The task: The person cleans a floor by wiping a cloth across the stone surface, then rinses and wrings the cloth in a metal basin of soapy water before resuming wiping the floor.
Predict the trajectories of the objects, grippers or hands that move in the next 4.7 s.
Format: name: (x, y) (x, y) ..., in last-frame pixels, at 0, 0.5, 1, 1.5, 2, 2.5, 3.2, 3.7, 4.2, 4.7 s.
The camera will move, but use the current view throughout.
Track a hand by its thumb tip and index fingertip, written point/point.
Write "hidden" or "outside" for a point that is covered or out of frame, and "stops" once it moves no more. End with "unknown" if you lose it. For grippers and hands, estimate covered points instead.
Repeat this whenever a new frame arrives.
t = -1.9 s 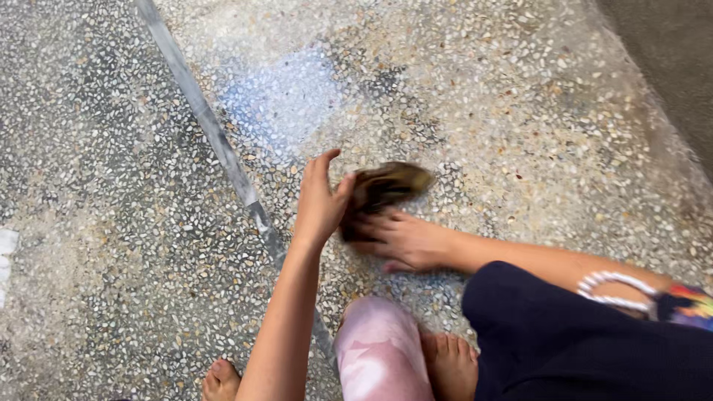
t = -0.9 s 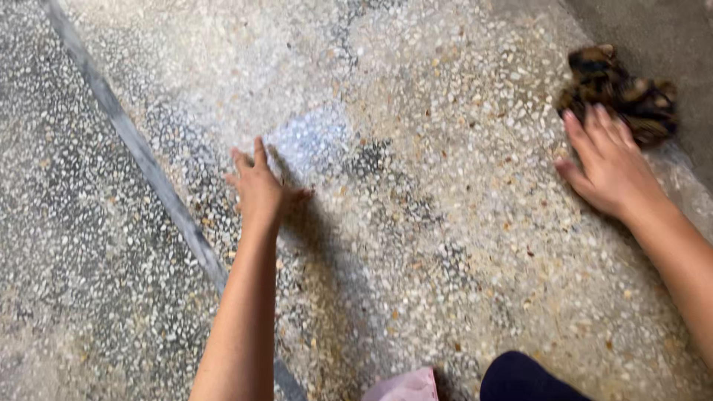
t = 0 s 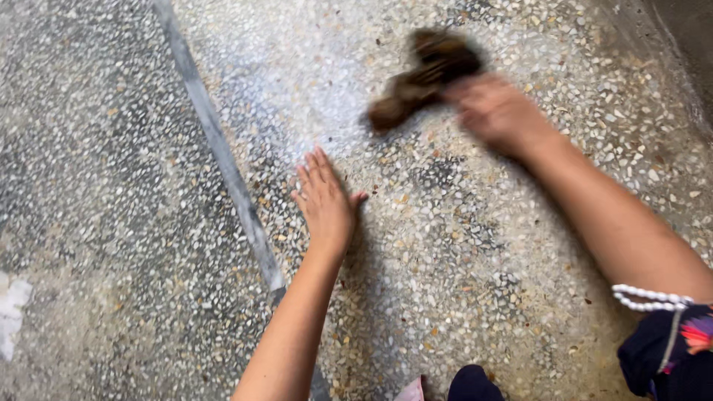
brown patterned cloth: (427, 76) (345, 132) (273, 288) outside outside (194, 377) (219, 306) (202, 248) (64, 354) outside
left hand: (364, 198)/(312, 148) (281, 258)/(262, 218) (229, 358)/(231, 322) outside outside outside outside/(80, 388) outside outside outside
right hand: (460, 114)/(454, 99) (313, 215)/(315, 171) (315, 308)/(283, 285) outside (116, 354)/(83, 351) (210, 268)/(209, 266) (246, 287)/(251, 273) (158, 266)/(175, 216) outside/(39, 392) outside

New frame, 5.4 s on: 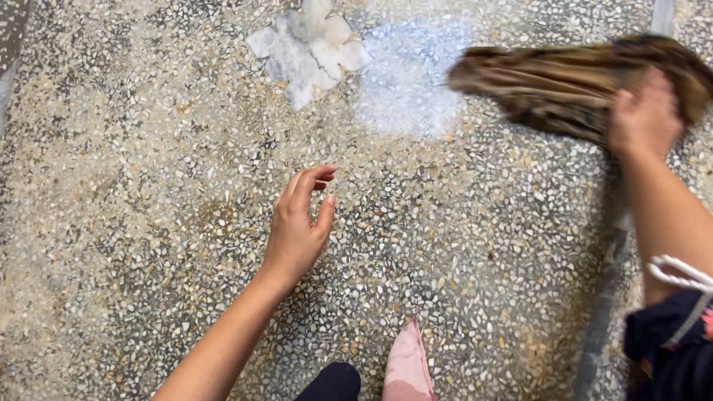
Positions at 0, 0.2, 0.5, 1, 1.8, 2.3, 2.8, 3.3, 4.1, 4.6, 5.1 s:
brown patterned cloth: (585, 89) (631, 109) (549, 93) (230, 236) (295, 135) outside (53, 311) (138, 127) (193, 303) (240, 78) outside
left hand: (330, 198)/(331, 171) (319, 206)/(318, 176) (305, 223)/(301, 191) (228, 285)/(218, 253) (131, 248)/(113, 236) (22, 372)/outside (35, 395)/(10, 391) outside outside (206, 268)/(181, 247) (236, 220)/(156, 239)
right hand: (623, 94)/(659, 68) (693, 138)/outside (484, 109)/(520, 83) (259, 279)/(241, 270) (257, 173)/(261, 136) outside (72, 252)/(37, 246) (172, 162)/(172, 118) (281, 257)/(248, 292) (292, 36)/(266, 22) (232, 2)/outside

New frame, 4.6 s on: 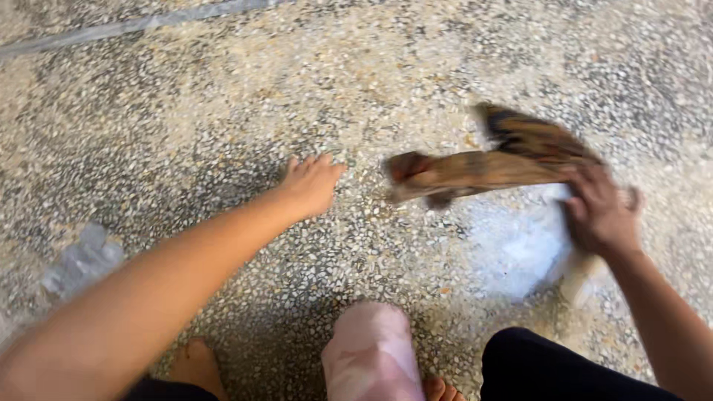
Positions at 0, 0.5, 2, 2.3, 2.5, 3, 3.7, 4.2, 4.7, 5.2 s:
brown patterned cloth: (507, 159) (624, 160) hidden hidden (310, 53) (504, 64) (700, 261) (517, 229) (679, 275) (485, 185)
left hand: (329, 197)/(340, 168) (375, 201)/(338, 138) (329, 97)/(296, 80) (324, 92)/(288, 75) (321, 90)/(285, 74) (346, 98)/(327, 79) (516, 154)/(509, 130) (499, 161)/(495, 139) (524, 136)/(525, 108) (105, 232)/(102, 188)
right hand: (569, 203)/(573, 174) (582, 130)/(642, 129) unknown

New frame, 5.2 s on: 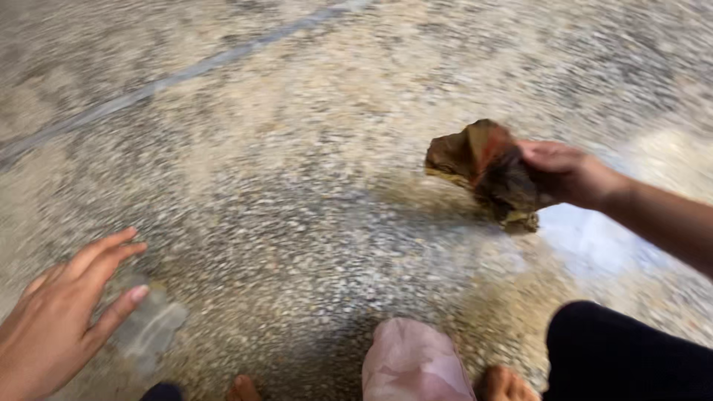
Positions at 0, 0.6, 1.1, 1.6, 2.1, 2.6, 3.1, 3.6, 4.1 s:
brown patterned cloth: (488, 173) (283, 128) outside (27, 184) (55, 161) (77, 122) (104, 190) (137, 167) (155, 193)
round metal basin: hidden outside outside outside (12, 249) (87, 184) (106, 180) (155, 169) (155, 169)
left hand: (146, 280)/(137, 242) outside outside (18, 294)/(32, 298) (124, 267)/(128, 263) (168, 275)/(170, 269) (191, 300)/(178, 291) (172, 235)/(170, 211) (165, 232)/(167, 225)
right hand: (526, 154)/(491, 155) (280, 87)/(277, 103) outside outside (19, 127)/(25, 133) (48, 105)/(56, 116) (71, 149)/(71, 134) (223, 226)/(213, 218) (214, 216)/(206, 214)

